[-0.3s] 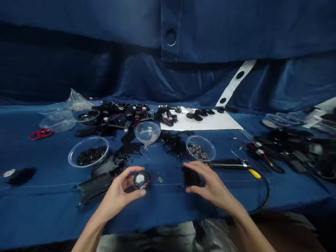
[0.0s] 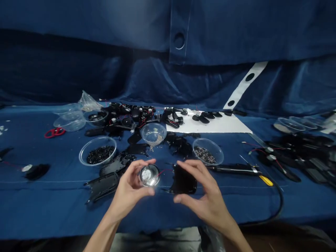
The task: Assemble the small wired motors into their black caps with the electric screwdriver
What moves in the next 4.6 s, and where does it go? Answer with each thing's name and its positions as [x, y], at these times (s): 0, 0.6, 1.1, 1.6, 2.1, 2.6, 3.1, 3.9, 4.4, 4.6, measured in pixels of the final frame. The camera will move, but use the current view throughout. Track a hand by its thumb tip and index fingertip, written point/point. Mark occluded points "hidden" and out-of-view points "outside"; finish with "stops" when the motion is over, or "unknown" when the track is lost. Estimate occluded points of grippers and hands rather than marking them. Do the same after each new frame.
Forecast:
small wired motor with round black cap: [150, 176] [155, 162] [161, 167] [148, 167] [151, 168] [157, 142] [163, 107] [161, 103] [159, 105] [158, 105]
black plastic handle shell: [184, 180] [172, 176] [174, 180] [178, 178] [173, 174] [181, 146] [198, 107] [195, 106] [192, 107] [193, 108]
left hand: [156, 191]/[146, 168] [147, 160]/[150, 149] [153, 173]/[147, 159] [144, 171]/[144, 166] [145, 172]/[148, 162] [153, 149]/[152, 143] [159, 113]/[154, 108] [160, 109]/[153, 103] [157, 113]/[145, 104] [154, 112]/[143, 104]
right hand: [172, 196]/[178, 163] [166, 187]/[172, 170] [170, 184]/[178, 164] [168, 185]/[175, 160] [163, 186]/[166, 155] [170, 159]/[179, 127] [176, 126]/[195, 73] [173, 122]/[185, 76] [172, 124]/[187, 78] [173, 126]/[195, 75]

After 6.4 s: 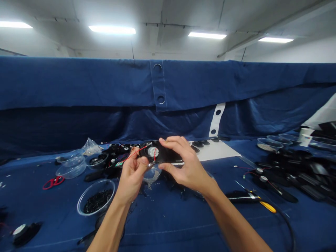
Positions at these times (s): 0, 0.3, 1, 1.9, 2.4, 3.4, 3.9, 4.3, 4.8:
small wired motor with round black cap: [152, 152] [152, 154] [148, 158] [151, 167] [145, 205] [143, 212] [148, 205] [148, 207] [147, 208]
black plastic handle shell: [170, 154] [170, 157] [165, 162] [164, 181] [151, 231] [144, 241] [151, 237] [150, 238] [149, 240]
left hand: [149, 156]/[151, 148] [148, 158]/[150, 151] [142, 162]/[143, 160] [157, 174]/[150, 165] [151, 211]/[145, 203] [147, 216]/[140, 203] [152, 210]/[143, 196] [152, 211]/[144, 198] [151, 212]/[143, 199]
right hand: [159, 165]/[159, 143] [159, 167]/[160, 145] [160, 168]/[160, 156] [154, 179]/[162, 164] [184, 199]/[182, 192] [192, 179]/[193, 177] [195, 173]/[192, 177] [194, 181]/[196, 181] [193, 183]/[194, 179]

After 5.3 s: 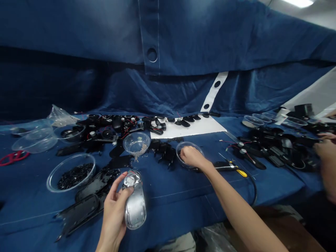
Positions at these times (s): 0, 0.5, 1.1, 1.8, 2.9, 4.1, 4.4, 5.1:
small wired motor with round black cap: [131, 181] [133, 175] [140, 175] [140, 177] [143, 174] [141, 179] stops
black plastic handle shell: [135, 206] [140, 199] [150, 202] [147, 206] [152, 194] [154, 199] stops
left hand: [135, 185]/[126, 172] [138, 179]/[127, 168] [143, 181]/[129, 168] [141, 182]/[130, 169] [141, 185]/[142, 183] [139, 189]/[134, 202] stops
right hand: [177, 157]/[179, 153] [180, 154]/[179, 157] [149, 181]/[146, 182] [148, 182]/[145, 186] [151, 177]/[150, 181] [151, 183]/[150, 186] [152, 184]/[152, 188] [150, 185]/[153, 190]

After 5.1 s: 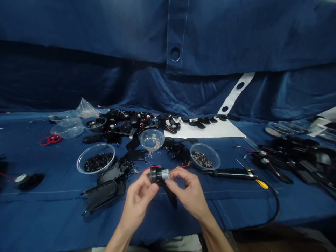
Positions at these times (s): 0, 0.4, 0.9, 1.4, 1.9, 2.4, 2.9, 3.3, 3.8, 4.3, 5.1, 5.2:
small wired motor with round black cap: [159, 174] [159, 174] [160, 175] [150, 168] [142, 167] [144, 176] [146, 176] [147, 175] [151, 174] [152, 173] [152, 176] [152, 177]
black plastic handle shell: [171, 195] [171, 195] [171, 195] [165, 187] [157, 186] [159, 197] [162, 201] [164, 200] [167, 199] [167, 198] [169, 202] [169, 203]
black corded electric screwdriver: [232, 174] [232, 174] [232, 174] [231, 175] [275, 191] [247, 176] [235, 167] [232, 165] [229, 161] [226, 159] [231, 158] [230, 158]
left hand: [157, 183]/[151, 193] [157, 184]/[150, 194] [158, 185]/[151, 194] [144, 175]/[148, 177] [136, 174]/[140, 170] [139, 184]/[142, 190] [139, 186]/[139, 198] [142, 184]/[146, 189] [146, 184]/[149, 191] [147, 180]/[148, 187] [145, 183]/[152, 182] [145, 184]/[152, 185]
right hand: [167, 179]/[169, 184] [167, 178]/[169, 184] [167, 179]/[169, 185] [234, 159]/[250, 167] [273, 180]/[283, 179] [254, 160]/[243, 158] [237, 154]/[231, 150] [235, 154]/[229, 151] [227, 155]/[226, 150] [233, 153]/[223, 149] [243, 152]/[224, 144] [235, 153]/[223, 144]

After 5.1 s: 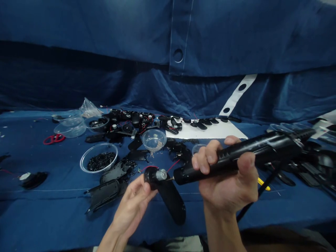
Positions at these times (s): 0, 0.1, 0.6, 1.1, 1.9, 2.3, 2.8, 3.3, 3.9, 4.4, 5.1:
black plastic handle shell: [173, 202] [173, 202] [175, 202] [162, 187] hidden hidden [159, 190] [157, 197] [165, 191] [168, 202] [173, 203]
black corded electric screwdriver: [239, 157] [239, 157] [235, 157] [237, 154] [223, 161] [225, 162] [220, 166] [208, 167] [239, 174] [236, 171] [236, 172]
left hand: [149, 182]/[156, 182] [149, 183]/[155, 184] [154, 183]/[157, 188] [149, 176]/[149, 180] [191, 182]/[189, 160] [189, 181]/[189, 164] [145, 181]/[143, 181] [160, 182]/[150, 166] [163, 177]/[160, 162] [152, 184]/[156, 166] [159, 192]/[152, 163]
right hand: [250, 152]/[229, 144] [241, 152]/[229, 145] [240, 155]/[228, 146] [228, 147]/[238, 141] [225, 155]/[230, 146] [219, 147]/[230, 146] [212, 150]/[219, 151] [205, 153]/[209, 156] [245, 158]/[240, 162] [256, 160]/[239, 160] [242, 160]/[236, 159]

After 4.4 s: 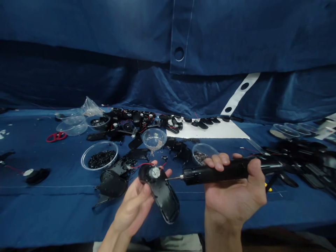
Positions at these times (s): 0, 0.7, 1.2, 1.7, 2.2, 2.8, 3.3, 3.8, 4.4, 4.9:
small wired motor with round black cap: [151, 173] [152, 178] [154, 179] [155, 179] [155, 179] [153, 182] [153, 181] [156, 183] [160, 182] [157, 183]
black plastic handle shell: [166, 200] [171, 201] [172, 200] [171, 206] [171, 204] [167, 207] [170, 204] [168, 210] stops
black corded electric screwdriver: [235, 170] [234, 172] [237, 166] [238, 162] [236, 162] [200, 157] [212, 158] [201, 151] [193, 149] [200, 152]
left hand: [150, 182]/[155, 164] [157, 190]/[151, 161] [159, 192]/[152, 161] [152, 185]/[156, 163] [153, 185]/[156, 162] [149, 180]/[156, 171] [151, 182]/[153, 166] [151, 180]/[160, 172] [156, 180]/[164, 177] [152, 181]/[159, 172]
right hand: [256, 159]/[238, 159] [241, 159]/[235, 158] [234, 158]/[232, 154] [241, 162]/[236, 151] [239, 163]/[234, 152] [234, 146]/[205, 138] [228, 142]/[210, 139] [227, 140]/[207, 126] [196, 136]/[207, 139] [190, 140]/[199, 126]

